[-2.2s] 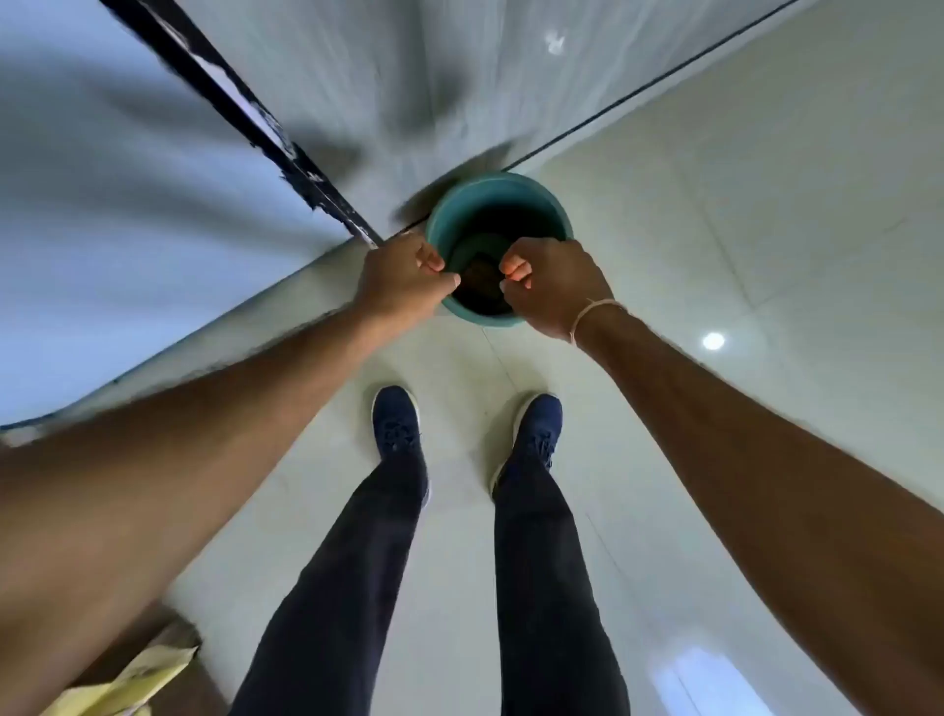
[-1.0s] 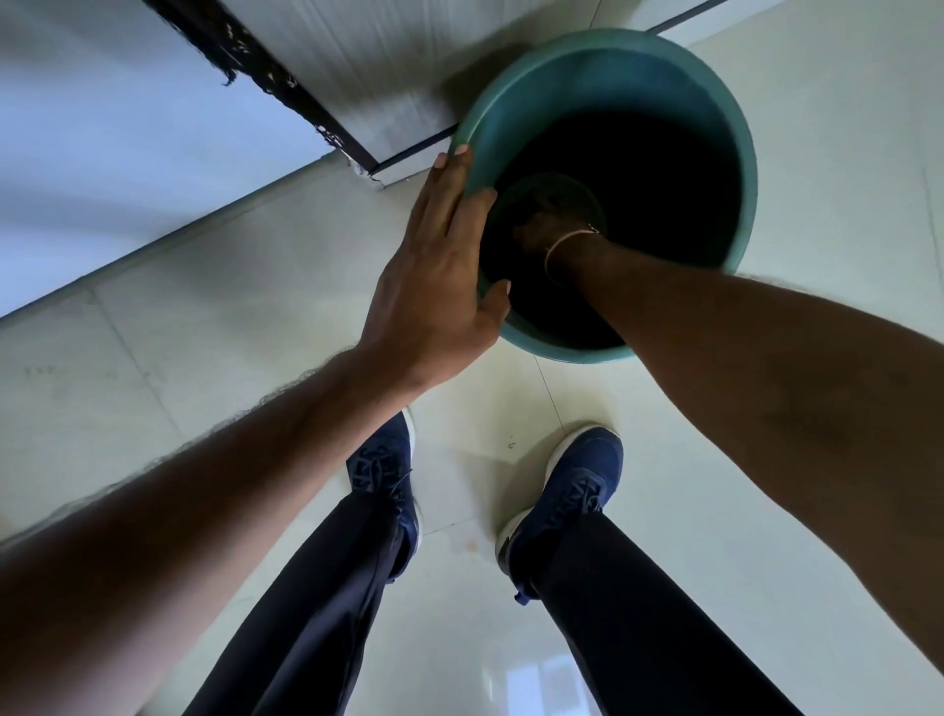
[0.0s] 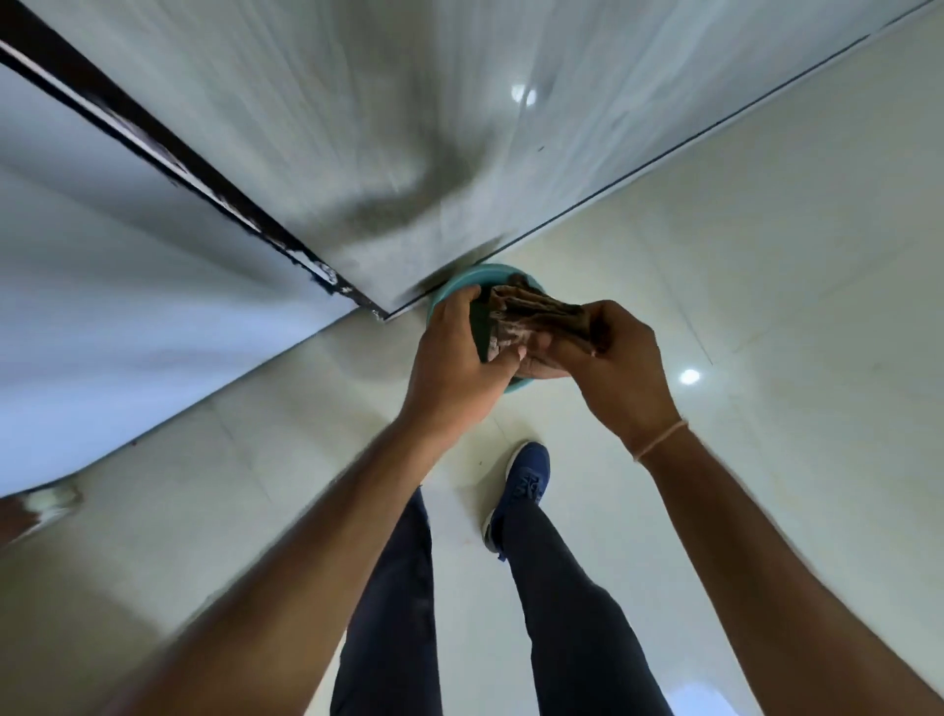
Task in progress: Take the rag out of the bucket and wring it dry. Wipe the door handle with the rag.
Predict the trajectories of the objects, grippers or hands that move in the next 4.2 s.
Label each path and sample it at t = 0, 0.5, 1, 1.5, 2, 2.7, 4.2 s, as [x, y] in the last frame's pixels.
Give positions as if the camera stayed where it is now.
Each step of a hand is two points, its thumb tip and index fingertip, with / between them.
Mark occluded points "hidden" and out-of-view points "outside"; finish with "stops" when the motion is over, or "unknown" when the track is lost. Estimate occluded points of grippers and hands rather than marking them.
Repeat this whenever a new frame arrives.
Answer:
brown folded rag: [531, 319] [624, 432] [294, 494] hidden hidden hidden hidden
left hand: [519, 350]/[483, 291] [553, 448]/[545, 392] unknown
right hand: [541, 342]/[565, 338] [668, 483]/[765, 497] [567, 486]/[604, 545] unknown

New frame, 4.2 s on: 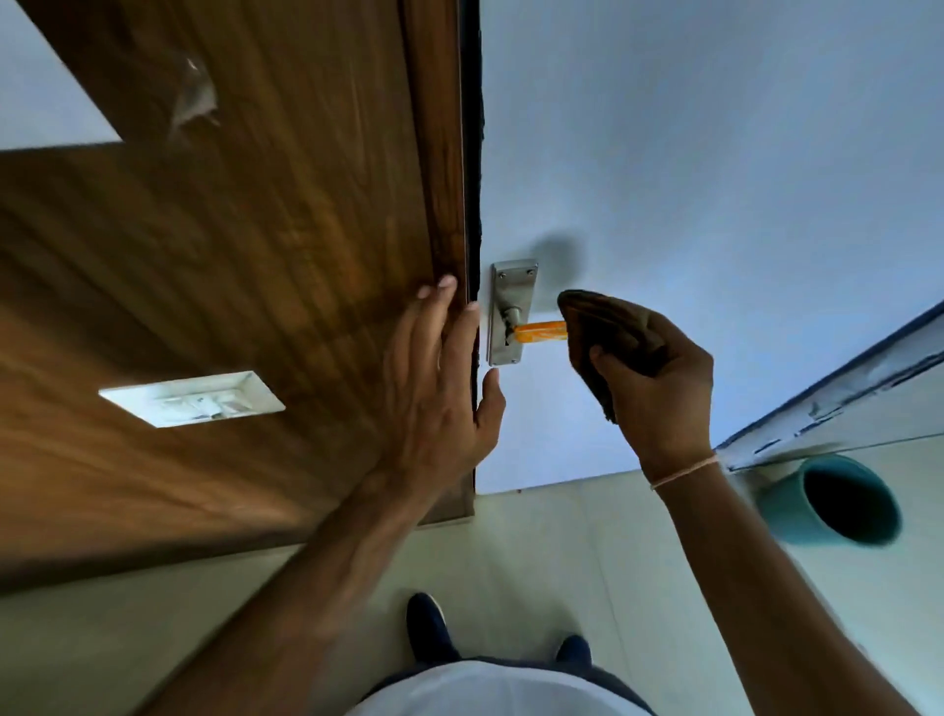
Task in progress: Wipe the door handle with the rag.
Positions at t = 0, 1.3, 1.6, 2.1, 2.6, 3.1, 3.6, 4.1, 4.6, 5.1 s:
brown folded rag: [605, 340] [569, 331] [556, 333] [574, 331] [607, 330] [562, 335] [541, 337] [587, 336] [548, 340] [569, 337]
left hand: [486, 365]/[457, 304] [469, 342]/[428, 287] [469, 340]/[427, 286] [469, 344]/[430, 289] [475, 342]/[432, 288] [472, 342]/[430, 287] [471, 342]/[427, 288] [472, 341]/[428, 289] [469, 341]/[428, 288] [466, 341]/[421, 289]
right hand: [598, 348]/[595, 308] [572, 353]/[556, 308] [553, 358]/[538, 308] [580, 359]/[565, 307] [606, 361]/[601, 307] [557, 363]/[548, 310] [539, 357]/[526, 314] [582, 357]/[573, 309] [538, 349]/[535, 324] [573, 335]/[557, 321]

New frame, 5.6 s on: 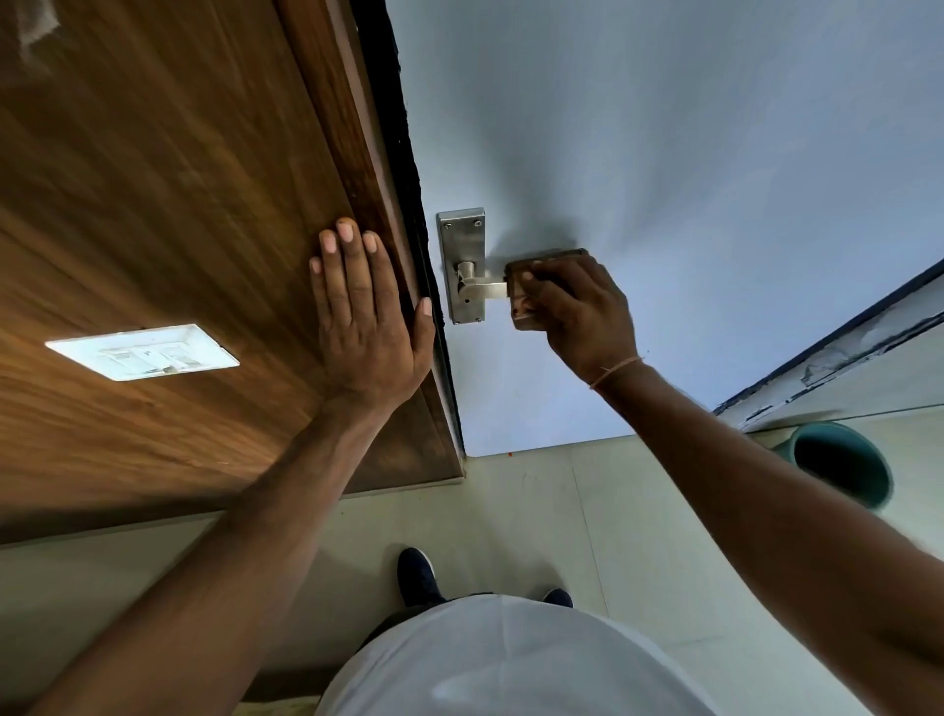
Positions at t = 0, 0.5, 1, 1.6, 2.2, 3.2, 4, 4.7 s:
brown folded rag: [541, 288] [530, 290] [539, 289] [555, 290] [521, 287] [538, 291] [538, 315] [524, 311]
right hand: [545, 284]/[535, 274] [531, 287]/[520, 271] [542, 287]/[528, 273] [561, 287]/[546, 273] [515, 292]/[500, 266] [542, 303]/[533, 261] [554, 328]/[540, 295] [529, 330]/[529, 293]

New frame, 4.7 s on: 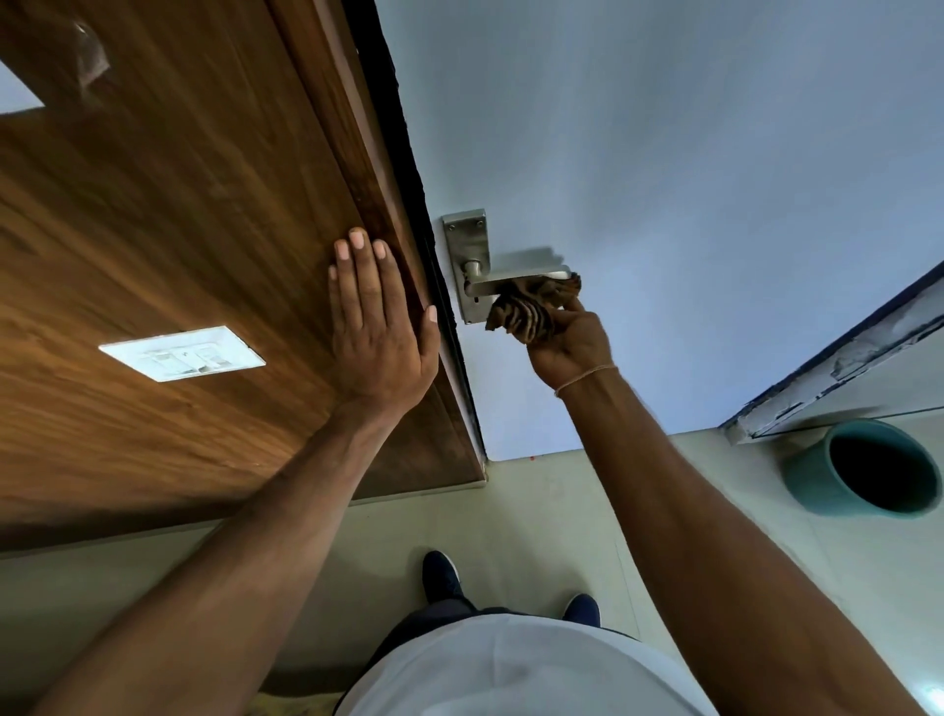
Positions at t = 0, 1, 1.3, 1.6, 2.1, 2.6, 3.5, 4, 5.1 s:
brown folded rag: [529, 309] [486, 320] [526, 336] [498, 324] [499, 342] [494, 307] [522, 286] [539, 283] [547, 284]
right hand: [535, 326]/[534, 291] [504, 332]/[490, 300] [554, 326]/[519, 314] [520, 308]/[494, 299] [539, 325]/[499, 314] [508, 344]/[485, 288] [503, 294]/[506, 276] [524, 274]/[520, 256] [553, 275]/[535, 268]

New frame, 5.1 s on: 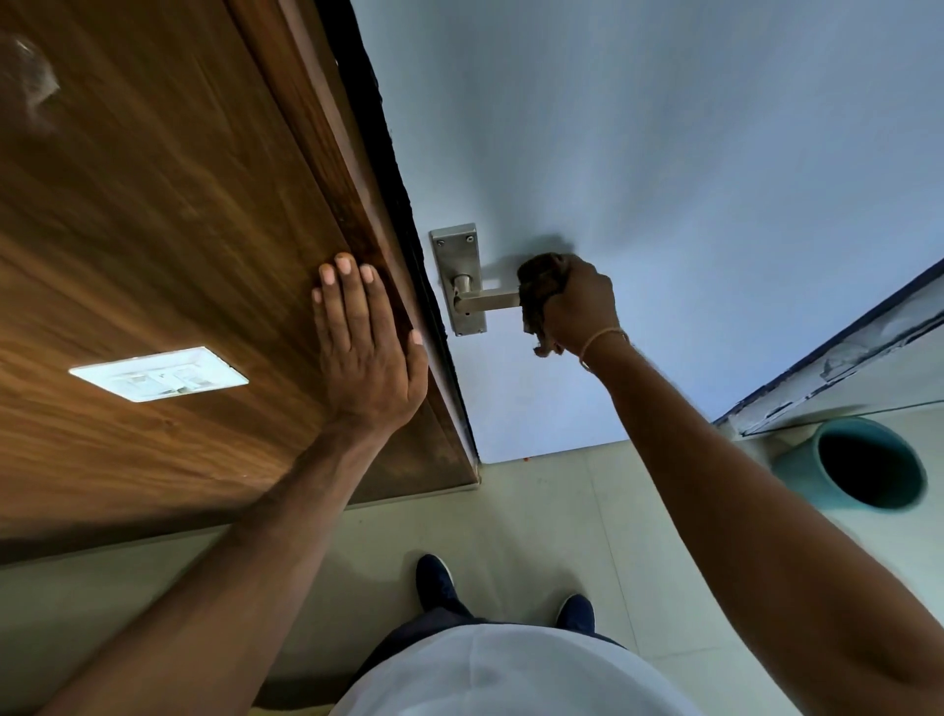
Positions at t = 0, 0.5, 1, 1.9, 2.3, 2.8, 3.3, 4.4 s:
brown folded rag: [541, 297] [497, 303] [500, 305] [481, 298] [444, 309] [469, 308] [448, 312] [479, 324]
right hand: [547, 288]/[528, 280] [506, 312]/[516, 295] [513, 312]/[497, 282] [488, 307]/[466, 283] [448, 316]/[451, 317] [483, 314]/[463, 284] [456, 321]/[459, 325] [484, 339]/[469, 316]

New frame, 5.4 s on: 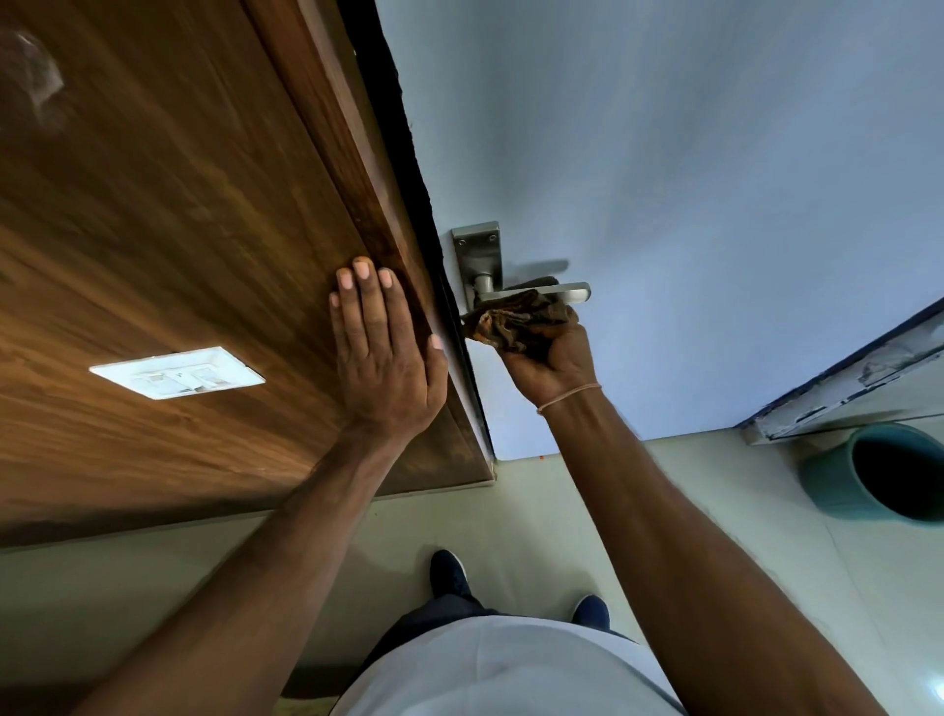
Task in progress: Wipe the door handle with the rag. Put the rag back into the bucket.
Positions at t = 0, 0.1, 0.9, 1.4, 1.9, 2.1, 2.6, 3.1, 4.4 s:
brown folded rag: [518, 322] [535, 315] [504, 301] [481, 326] [593, 308] [564, 301] [509, 319] [614, 351] [919, 561]
left hand: [424, 329]/[375, 273] [425, 329]/[374, 274] [427, 327]/[373, 274] [424, 330]/[373, 275] [430, 326]/[370, 274] [430, 327]/[371, 275] [428, 331]/[374, 275] [481, 338]/[411, 288] outside/[897, 502]
right hand: [523, 308]/[527, 286] [536, 297]/[548, 280] [507, 310]/[488, 284] [484, 317]/[472, 323] [586, 302]/[585, 308] [571, 304]/[559, 301] [513, 317]/[507, 312] [630, 357]/[629, 334] outside/[913, 552]

